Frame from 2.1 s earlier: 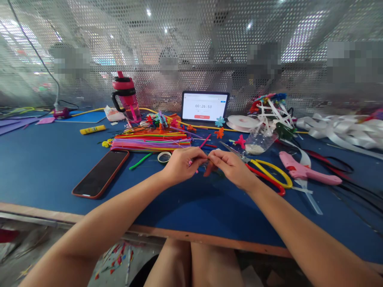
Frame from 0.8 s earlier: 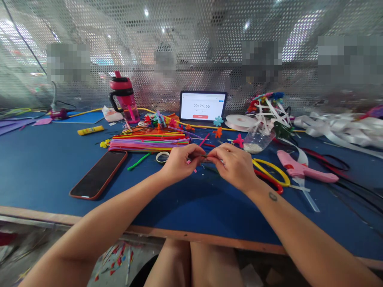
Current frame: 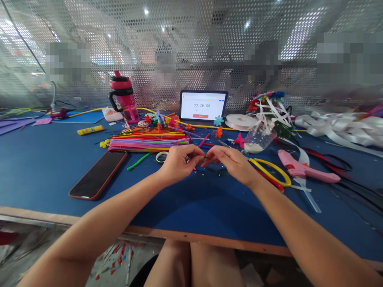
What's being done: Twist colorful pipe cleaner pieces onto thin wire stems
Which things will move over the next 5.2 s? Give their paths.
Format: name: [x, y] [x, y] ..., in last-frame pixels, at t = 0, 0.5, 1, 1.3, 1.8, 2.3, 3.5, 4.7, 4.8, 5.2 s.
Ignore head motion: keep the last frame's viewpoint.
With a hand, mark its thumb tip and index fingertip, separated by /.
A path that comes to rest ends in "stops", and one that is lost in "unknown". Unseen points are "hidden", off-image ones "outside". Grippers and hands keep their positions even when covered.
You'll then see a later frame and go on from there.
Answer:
right hand: [212, 151]/[206, 161] [208, 159]/[210, 165] [211, 151]/[211, 164] [210, 158]/[212, 153] [211, 157]/[211, 166] [211, 155]/[217, 169] [217, 149]/[207, 156] [209, 157]/[208, 166] [213, 153]/[208, 162] [208, 159]/[209, 159]

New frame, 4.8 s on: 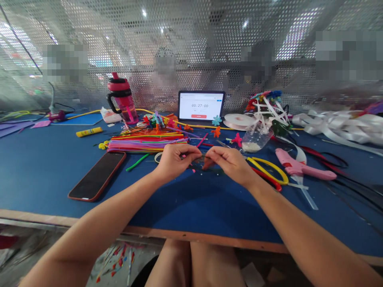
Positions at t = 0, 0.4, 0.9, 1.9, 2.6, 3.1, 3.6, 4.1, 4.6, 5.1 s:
right hand: [210, 152]/[205, 162] [205, 159]/[207, 158] [209, 154]/[209, 165] [211, 152]/[211, 165] [207, 155]/[206, 159] [208, 155]/[208, 159] [220, 143]/[209, 148] [205, 156]/[204, 154] stops

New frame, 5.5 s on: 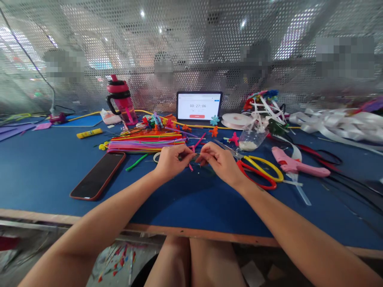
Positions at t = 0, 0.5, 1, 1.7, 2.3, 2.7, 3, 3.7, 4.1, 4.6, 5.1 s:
left hand: [195, 154]/[193, 157] [195, 153]/[193, 155] [196, 154]/[193, 157] [195, 154]/[195, 153] [196, 152]/[193, 153] [197, 156]/[198, 154] [194, 154]/[198, 150] [194, 154]/[199, 146] [194, 156]/[200, 156] [195, 157]/[201, 156] [192, 156]/[200, 146]
right hand: [202, 153]/[202, 156] [200, 159]/[200, 153] [202, 155]/[203, 157] [202, 156]/[201, 157] [199, 160]/[199, 150] [203, 155]/[203, 157] [204, 153]/[205, 159] [204, 154]/[204, 158] stops

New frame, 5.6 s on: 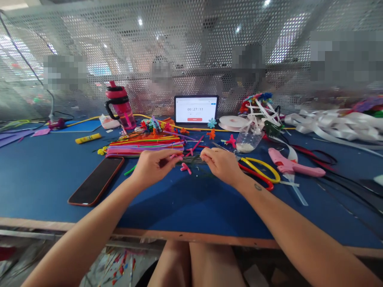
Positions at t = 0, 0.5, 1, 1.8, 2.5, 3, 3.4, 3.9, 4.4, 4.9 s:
thin green wire stem: [194, 155] [203, 154] [203, 153] [204, 152] [204, 152] [205, 152] [200, 153] [198, 156] stops
left hand: [177, 159]/[179, 151] [120, 167]/[102, 172] [120, 172]/[98, 177] [119, 171]/[97, 173] [124, 171]/[100, 167] [208, 154]/[205, 155] [197, 154]/[200, 154] [197, 158]/[199, 157] stops

